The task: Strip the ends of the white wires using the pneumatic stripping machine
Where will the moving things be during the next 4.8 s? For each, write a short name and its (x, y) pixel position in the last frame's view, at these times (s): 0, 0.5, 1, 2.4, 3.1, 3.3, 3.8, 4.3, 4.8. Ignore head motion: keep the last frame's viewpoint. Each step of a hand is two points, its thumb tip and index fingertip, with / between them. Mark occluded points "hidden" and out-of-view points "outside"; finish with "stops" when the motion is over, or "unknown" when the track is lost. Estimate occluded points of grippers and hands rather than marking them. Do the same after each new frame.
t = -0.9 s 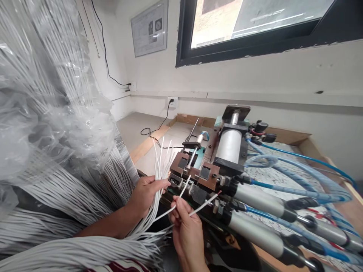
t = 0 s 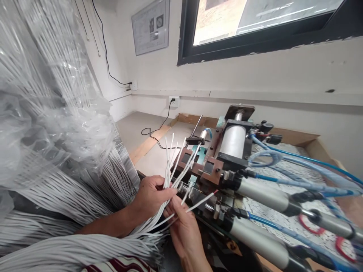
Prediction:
bundle of white wires: (157, 217) (156, 219) (156, 220) (153, 219) (154, 221) (156, 226) (152, 229) (157, 231) (152, 237)
left hand: (176, 190)/(171, 197) (173, 191)/(164, 200) (173, 194)/(167, 201) (172, 189)/(168, 201) (173, 193)/(171, 194) (175, 207)/(173, 208) (171, 198)/(168, 211) (172, 210)/(169, 221) (169, 202)/(170, 216)
right hand: (174, 195)/(168, 195) (170, 214)/(166, 219) (170, 210)/(167, 209) (177, 207)/(174, 209) (177, 196)/(175, 198) (177, 197)/(171, 196) (178, 205)/(174, 208) (174, 200)/(171, 203) (176, 211)/(174, 217)

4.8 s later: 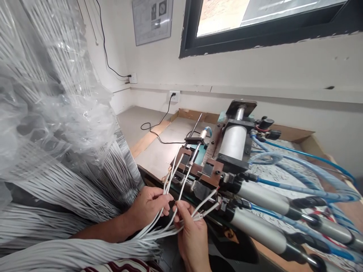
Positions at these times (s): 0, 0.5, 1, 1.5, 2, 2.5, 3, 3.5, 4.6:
bundle of white wires: (154, 228) (158, 230) (154, 236) (155, 234) (156, 231) (156, 230) (159, 218) (164, 214) (160, 213)
left hand: (171, 195)/(172, 208) (174, 210)/(168, 227) (171, 202)/(173, 205) (172, 207)/(168, 212) (167, 191)/(169, 203) (174, 193)/(179, 203) (172, 173)/(174, 179) (178, 171)/(180, 176) (175, 173)/(177, 177)
right hand: (177, 203)/(176, 209) (177, 196)/(172, 198) (180, 204)/(175, 207) (176, 205)/(172, 204) (177, 197)/(176, 203) (168, 202)/(165, 207) (180, 192)/(178, 203) (184, 188)/(183, 198) (182, 188)/(181, 199)

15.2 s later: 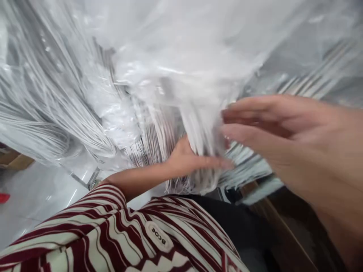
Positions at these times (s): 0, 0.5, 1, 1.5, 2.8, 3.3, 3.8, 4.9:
thick bundle of white wires: (201, 136) (239, 145) (211, 201) outside outside outside outside outside
right hand: (226, 133)/(232, 123) outside/(314, 193) (301, 213)/(306, 221) (362, 238)/outside unknown

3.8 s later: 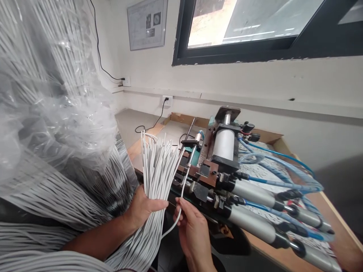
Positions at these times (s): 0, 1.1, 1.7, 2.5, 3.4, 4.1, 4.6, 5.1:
left hand: (167, 203)/(163, 196) (168, 213)/(166, 204) (166, 208)/(166, 199) (167, 213)/(168, 204) (164, 209)/(163, 201) (166, 211)/(164, 202) (168, 209)/(168, 200) (167, 206)/(166, 200)
right hand: (181, 198)/(177, 199) (176, 205)/(169, 205) (182, 201)/(179, 202) (178, 202)/(177, 204) (177, 211)/(175, 218) (178, 203)/(177, 207) (173, 197)/(172, 202) (181, 196)/(182, 204)

